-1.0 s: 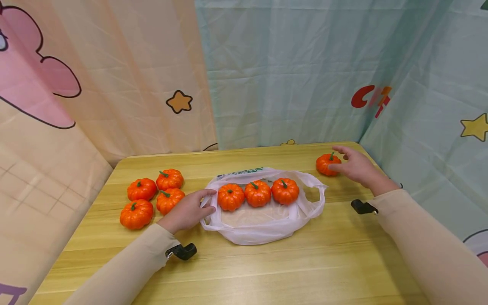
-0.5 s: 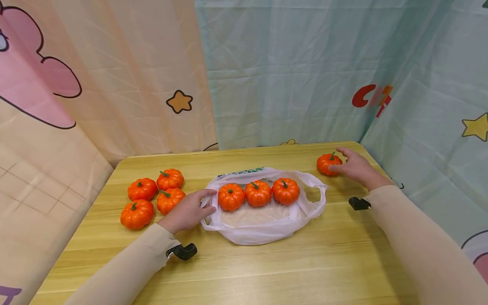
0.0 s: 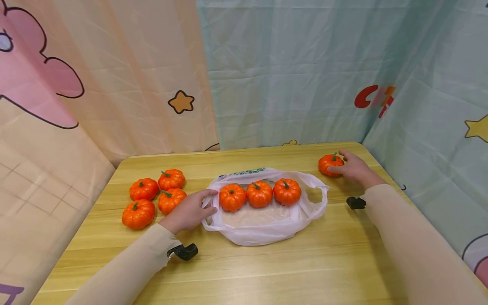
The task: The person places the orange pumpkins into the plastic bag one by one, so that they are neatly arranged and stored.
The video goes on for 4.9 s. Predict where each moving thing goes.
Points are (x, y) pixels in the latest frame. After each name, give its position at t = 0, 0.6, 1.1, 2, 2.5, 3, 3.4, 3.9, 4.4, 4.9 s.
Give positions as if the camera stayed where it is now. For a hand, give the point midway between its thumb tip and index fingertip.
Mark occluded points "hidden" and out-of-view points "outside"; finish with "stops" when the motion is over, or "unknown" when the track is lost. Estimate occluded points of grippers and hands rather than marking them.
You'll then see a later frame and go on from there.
small orange pumpkin: (330, 165) (330, 165) (330, 165) (330, 166) (330, 166) (329, 158) (316, 148) (280, 160) (256, 183) (246, 200)
right hand: (334, 159) (334, 162) (334, 162) (334, 163) (334, 162) (332, 156) (317, 145) (279, 160) (253, 183) (243, 201)

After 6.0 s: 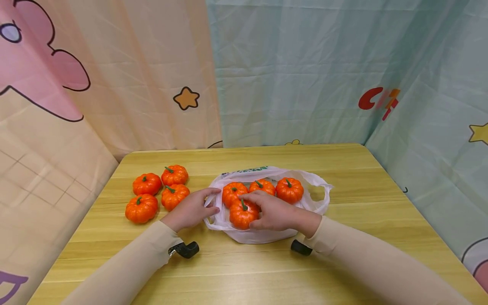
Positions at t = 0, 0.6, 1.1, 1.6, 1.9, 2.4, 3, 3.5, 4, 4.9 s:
left hand: (218, 201) (218, 201) (218, 201) (218, 201) (218, 201) (218, 201) (219, 200) (217, 199) (205, 190) (154, 192)
right hand: (242, 212) (240, 214) (241, 215) (241, 215) (240, 215) (239, 216) (239, 215) (240, 215) (251, 199) (305, 180)

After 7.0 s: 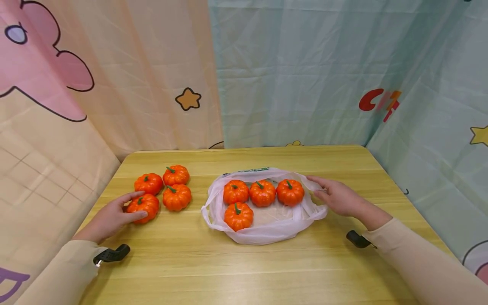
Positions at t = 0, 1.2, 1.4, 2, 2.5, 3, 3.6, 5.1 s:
small orange pumpkin: (143, 208) (143, 208) (145, 205) (166, 192) (196, 186) (235, 189) (261, 196) (268, 208)
left hand: (143, 204) (144, 203) (144, 200) (167, 188) (197, 183) (237, 189) (266, 197) (272, 209)

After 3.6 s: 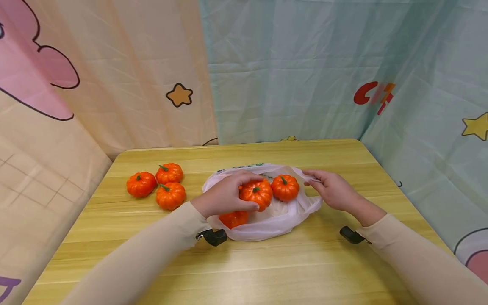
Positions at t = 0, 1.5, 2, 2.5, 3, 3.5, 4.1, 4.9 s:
small orange pumpkin: (255, 194) (263, 205) (264, 207) stops
left hand: (261, 194) (267, 205) (268, 208) (267, 209) (267, 210) (266, 209) (263, 208) (261, 209)

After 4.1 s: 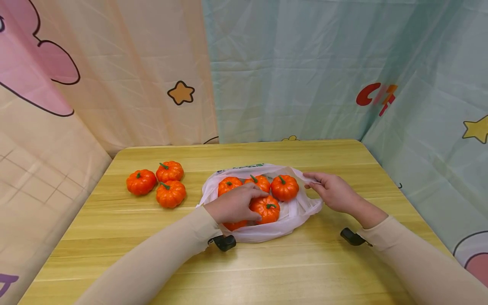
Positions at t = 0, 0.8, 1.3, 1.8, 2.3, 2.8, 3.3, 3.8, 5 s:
left hand: (264, 208) (262, 209) (262, 209) (262, 203) (220, 174) (165, 166) (144, 174) (141, 178) (141, 180)

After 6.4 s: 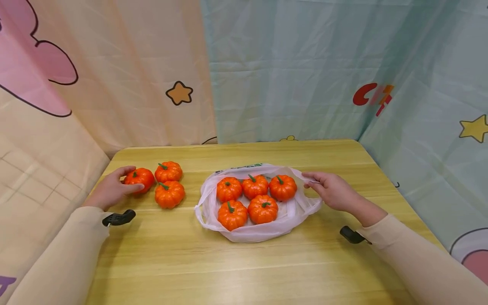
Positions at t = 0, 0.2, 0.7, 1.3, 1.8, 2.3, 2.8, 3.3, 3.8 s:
small orange pumpkin: (140, 180) (138, 178) (148, 169) (162, 165) (192, 163) (240, 174) (273, 188) (287, 193) (293, 200)
left hand: (137, 177) (135, 173) (145, 165) (161, 161) (190, 161) (239, 174) (275, 187) (289, 192) (294, 199)

